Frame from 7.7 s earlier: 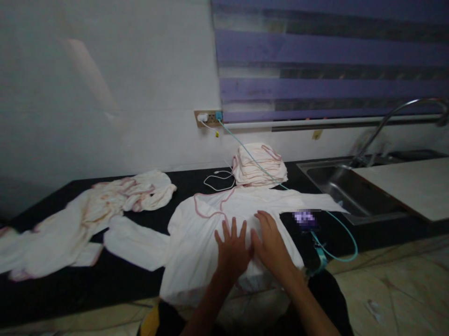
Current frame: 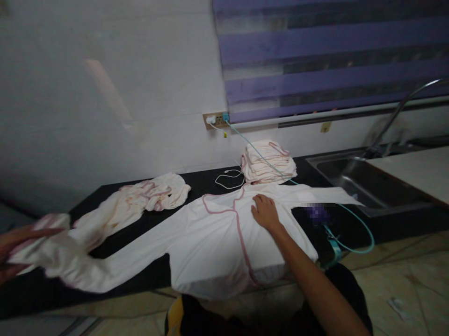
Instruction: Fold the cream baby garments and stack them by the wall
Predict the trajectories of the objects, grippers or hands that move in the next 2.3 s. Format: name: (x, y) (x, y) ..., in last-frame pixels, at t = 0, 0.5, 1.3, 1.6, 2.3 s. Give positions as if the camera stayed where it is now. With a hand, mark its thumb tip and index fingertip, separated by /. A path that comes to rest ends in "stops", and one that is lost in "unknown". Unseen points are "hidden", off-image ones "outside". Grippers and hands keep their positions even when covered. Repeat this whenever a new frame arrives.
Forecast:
right hand: (253, 207)/(253, 199) (253, 206)/(252, 198) (251, 206)/(250, 194) (262, 196)/(257, 200) (276, 198)/(274, 189)

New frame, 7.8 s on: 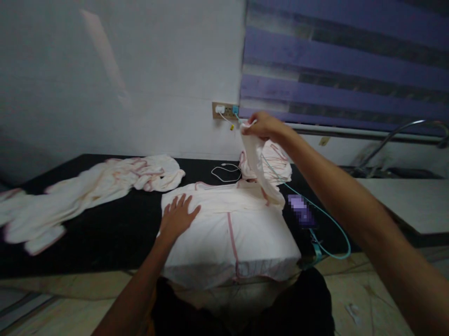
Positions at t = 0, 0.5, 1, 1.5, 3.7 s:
left hand: (198, 208)/(191, 198) (194, 214)/(190, 200) (184, 208)/(182, 192) (206, 202)/(209, 191) (167, 282)/(164, 273)
right hand: (243, 135)/(246, 128) (181, 201)/(185, 186) (185, 214)/(181, 202) (196, 227)/(193, 211) (309, 270)/(307, 266)

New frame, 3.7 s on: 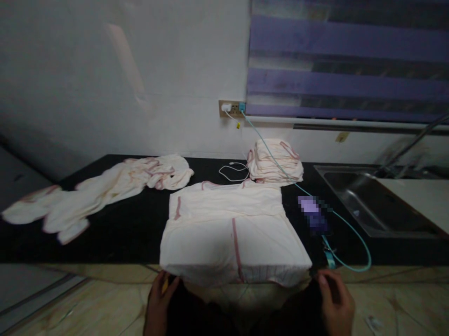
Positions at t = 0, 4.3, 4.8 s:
cream baby shirt with pink trim: (233, 231) (225, 231) (224, 218)
right hand: (319, 279)/(318, 274) (302, 206)/(304, 205) (272, 168)/(271, 171)

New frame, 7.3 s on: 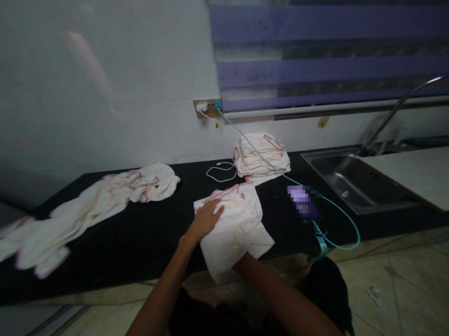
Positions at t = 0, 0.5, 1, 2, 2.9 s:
left hand: (221, 207)/(221, 202) (223, 209)/(220, 199) (222, 211)/(220, 199) (232, 206)/(239, 202) (205, 210)/(221, 205)

